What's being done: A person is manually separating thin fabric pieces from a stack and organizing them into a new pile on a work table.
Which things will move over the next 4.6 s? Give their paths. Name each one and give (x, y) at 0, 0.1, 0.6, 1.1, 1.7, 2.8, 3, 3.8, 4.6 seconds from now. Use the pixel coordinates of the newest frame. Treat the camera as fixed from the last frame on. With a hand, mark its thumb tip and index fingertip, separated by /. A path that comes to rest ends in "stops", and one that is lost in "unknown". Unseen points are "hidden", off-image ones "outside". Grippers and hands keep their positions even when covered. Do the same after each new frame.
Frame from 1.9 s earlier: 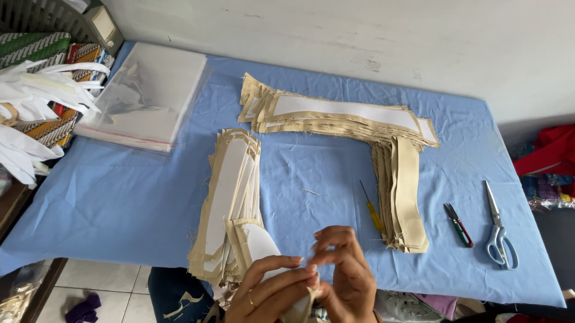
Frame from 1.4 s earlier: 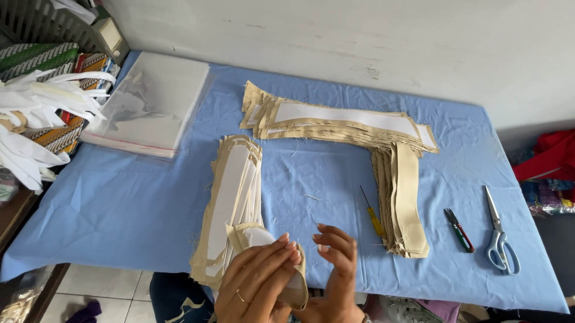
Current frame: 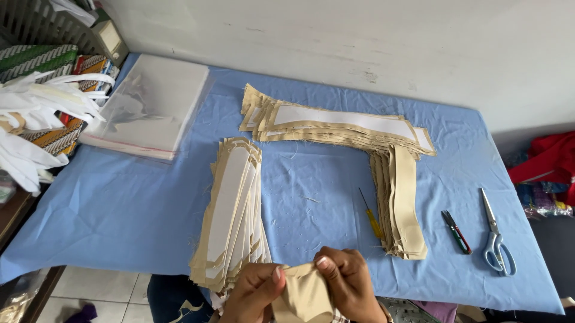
beige fabric collar piece with white interfacing: (302, 294) (308, 294) (302, 291) (295, 284) (299, 282) (312, 288) (313, 284) (289, 256) (321, 264)
left hand: (284, 276)/(286, 305) (285, 271)/(280, 307) (298, 273)/(303, 267) (292, 265)/(288, 264) (292, 260)/(276, 261) (290, 290)/(287, 269) (290, 284)/(281, 283) (262, 280)/(258, 272) (293, 289)/(273, 260)
right hand: (318, 259)/(323, 284) (322, 251)/(326, 277) (303, 266)/(302, 274) (301, 266)/(286, 260) (315, 267)/(313, 268) (324, 257)/(321, 263) (326, 255)/(322, 260) (304, 264)/(325, 223) (348, 248)/(349, 244)

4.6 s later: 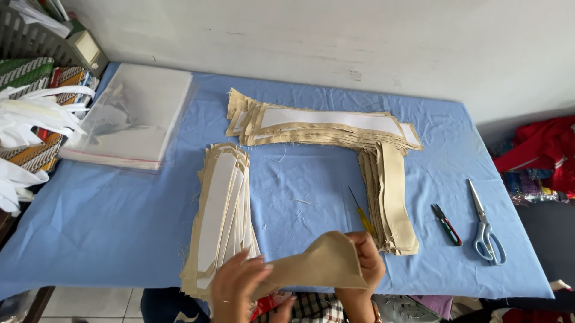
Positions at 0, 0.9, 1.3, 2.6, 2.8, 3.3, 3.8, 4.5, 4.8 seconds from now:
beige fabric collar piece with white interfacing: (314, 267) (313, 302) (315, 302) (309, 293) (309, 302) (304, 299) (303, 296) (299, 300) (298, 302)
left hand: (288, 295)/(265, 268) (309, 289)/(322, 267) (296, 302)/(317, 271) (282, 263)/(276, 245) (303, 279)/(293, 274) (281, 279)/(283, 292) (301, 280)/(298, 284) (293, 281)/(300, 275) (290, 281)/(296, 287)
right hand: (341, 249)/(341, 245) (328, 270)/(329, 263) (340, 276)/(325, 269) (315, 264)/(310, 260) (309, 264)/(308, 267) (311, 265)/(309, 284) (316, 263)/(312, 291) (314, 286)/(302, 275) (326, 298)/(310, 287)

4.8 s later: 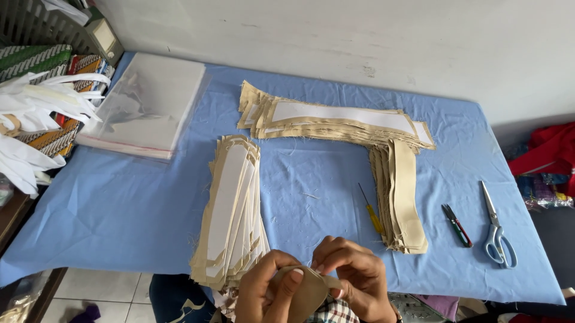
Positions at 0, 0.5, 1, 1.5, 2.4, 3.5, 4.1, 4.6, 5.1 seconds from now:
beige fabric collar piece with white interfacing: (307, 292) (301, 287) (308, 291) (309, 297) (307, 279) (288, 247) (297, 243) (303, 246) (303, 246)
left hand: (301, 271)/(305, 278) (286, 268)/(288, 275) (299, 271)/(300, 270) (306, 275)/(307, 277) (309, 294)/(287, 296) (214, 266)/(221, 272) (225, 268)/(228, 271) (227, 270)/(223, 281) (231, 273)/(228, 262)
right hand: (337, 288)/(320, 277) (323, 277)/(327, 283) (320, 277)/(318, 270) (318, 271)/(315, 274) (338, 242)/(337, 246) (359, 236)/(369, 222) (371, 228)/(374, 222) (378, 225)/(381, 227) (374, 222)/(376, 220)

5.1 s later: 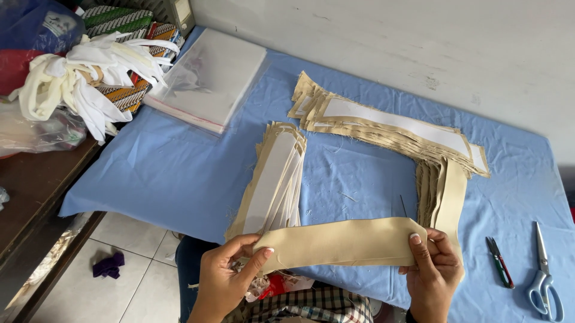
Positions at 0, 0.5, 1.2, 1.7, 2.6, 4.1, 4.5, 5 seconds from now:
beige fabric collar piece with white interfacing: (340, 243) (325, 274) (307, 271) (308, 279) (327, 289) (330, 291) (333, 295) (337, 297)
yellow-handled awl: (405, 214) (402, 226) (397, 242) (362, 283) (350, 300) (360, 296) (362, 298) (364, 303)
left hand: (267, 252)/(265, 241) (329, 281)/(321, 237) (317, 247)/(318, 245) (322, 248)/(324, 250) (345, 274)/(334, 282) (338, 270)/(343, 266) (342, 272)/(339, 283) (345, 275)/(315, 299)
right hand: (417, 237)/(418, 235) (355, 265)/(359, 251) (395, 240)/(393, 235) (357, 286)/(359, 286) (350, 291)/(363, 299) (355, 294)/(373, 304) (356, 297)/(374, 306) (355, 301)/(374, 312)

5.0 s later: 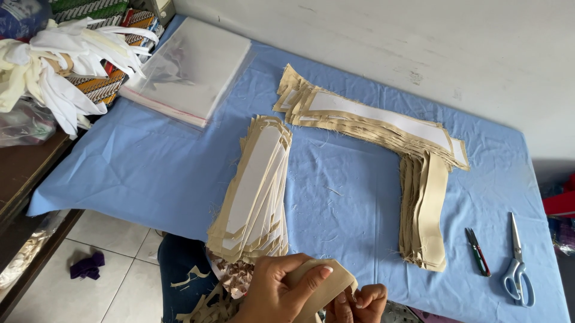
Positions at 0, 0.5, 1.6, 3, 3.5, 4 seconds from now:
beige fabric collar piece with white interfacing: (322, 291) (323, 290) (318, 287) (322, 294) (310, 287) (312, 293)
yellow-handled awl: (349, 295) (349, 296) (348, 292) (348, 301) (335, 287) (335, 289)
left hand: (330, 268)/(300, 293) (321, 267)/(327, 264) (317, 266)/(322, 265) (321, 272)/(298, 299) (309, 263)/(316, 256) (324, 272)/(326, 264)

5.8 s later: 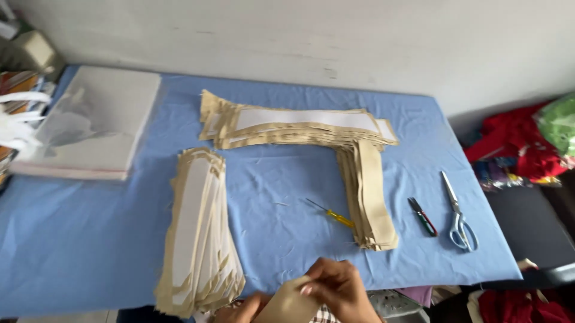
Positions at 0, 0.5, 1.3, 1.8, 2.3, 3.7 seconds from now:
beige fabric collar piece with white interfacing: (289, 305) (335, 252) (385, 195) (378, 185) (370, 187) (369, 200)
beige fabric collar piece with white interfacing: (186, 226) (186, 226) (186, 226) (186, 226) (191, 223) (241, 264)
right hand: (304, 285)/(310, 289) outside/(311, 312) (388, 212)/(382, 209) (385, 218)/(379, 189) (390, 220)/(389, 206) (304, 273)/(285, 281)

